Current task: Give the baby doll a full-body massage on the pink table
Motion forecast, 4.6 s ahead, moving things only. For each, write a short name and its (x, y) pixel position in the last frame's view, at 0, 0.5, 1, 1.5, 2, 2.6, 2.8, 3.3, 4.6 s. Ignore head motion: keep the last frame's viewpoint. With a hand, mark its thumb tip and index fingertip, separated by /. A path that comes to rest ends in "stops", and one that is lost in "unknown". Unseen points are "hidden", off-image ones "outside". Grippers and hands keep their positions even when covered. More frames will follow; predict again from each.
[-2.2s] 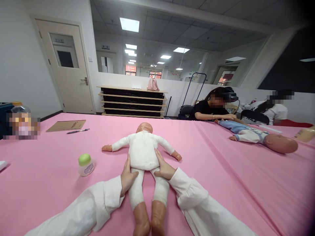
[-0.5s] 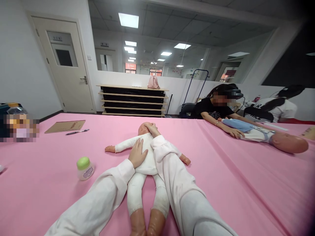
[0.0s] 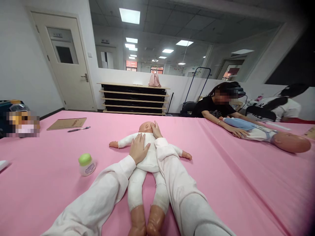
small bottle with green cap: (87, 165) (87, 165) (86, 164) (133, 171) (127, 170) (112, 157) stops
left hand: (149, 144)/(145, 135) (140, 142)/(137, 133) (94, 155)/(76, 142) (129, 170)/(140, 168) (127, 169)/(132, 161) (138, 194)/(145, 177) (144, 206)/(151, 184) (143, 201)/(151, 188) (141, 199)/(151, 191)
right hand: (152, 123)/(155, 121) (153, 123)/(154, 119) (140, 164)/(133, 157) (142, 153)/(129, 159) (142, 157)/(128, 162) (141, 157)/(125, 166) (145, 154)/(127, 162) (144, 156)/(125, 165) (150, 149)/(130, 155)

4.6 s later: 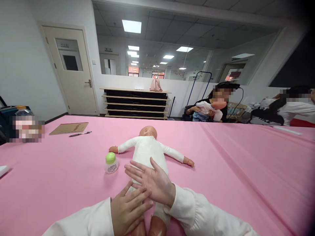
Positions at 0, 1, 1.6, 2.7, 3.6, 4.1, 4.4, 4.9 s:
left hand: (141, 211)/(151, 201) (151, 156)/(154, 147) (143, 157)/(150, 151) (143, 155)/(145, 146) (143, 157)/(148, 152) (142, 155)/(145, 146) (144, 157)/(148, 156) (143, 156)/(147, 148)
right hand: (150, 155)/(129, 162) (148, 155)/(144, 144) (150, 154)/(146, 149) (150, 154)/(149, 145) (150, 154)/(149, 150) (149, 155)/(147, 147) (150, 156)/(147, 154) (151, 155)/(151, 145)

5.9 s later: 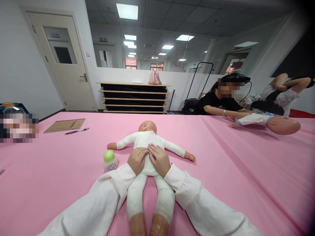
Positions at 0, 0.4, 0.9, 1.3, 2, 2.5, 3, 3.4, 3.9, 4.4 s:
left hand: (143, 155)/(150, 151) (142, 152)/(145, 144) (143, 153)/(148, 145) (145, 156)/(150, 156) (145, 157)/(150, 156) (142, 155)/(148, 150) (143, 156)/(150, 150) (148, 159)/(153, 158) (147, 158)/(152, 154) (146, 158)/(153, 153)
right hand: (151, 152)/(146, 146) (150, 152)/(152, 141) (148, 153)/(146, 143) (151, 152)/(147, 146) (149, 153)/(146, 147) (152, 150)/(152, 142) (149, 152)/(149, 142) (149, 156)/(143, 148) (151, 152)/(148, 145) (150, 152)/(145, 145)

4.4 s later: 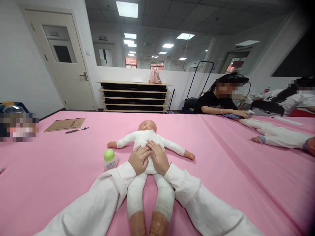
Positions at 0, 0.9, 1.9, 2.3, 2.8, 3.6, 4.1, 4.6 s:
left hand: (147, 157)/(153, 152) (147, 156)/(151, 153) (149, 163)/(153, 162) (163, 158)/(164, 154) (155, 152)/(157, 154) (157, 153)/(158, 152) (147, 156)/(152, 151) (155, 154)/(160, 154)
right hand: (150, 151)/(145, 144) (154, 148)/(150, 143) (155, 146)/(149, 148) (135, 136)/(134, 142) (147, 140)/(143, 135) (138, 139)/(136, 138) (151, 148)/(147, 143) (137, 140)/(133, 139)

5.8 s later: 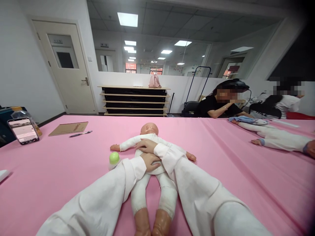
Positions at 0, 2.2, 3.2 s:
left hand: (159, 165)/(163, 161) (158, 161)/(164, 160) (152, 140)/(150, 131)
right hand: (140, 149)/(134, 151) (140, 148)/(138, 147) (153, 139)/(154, 133)

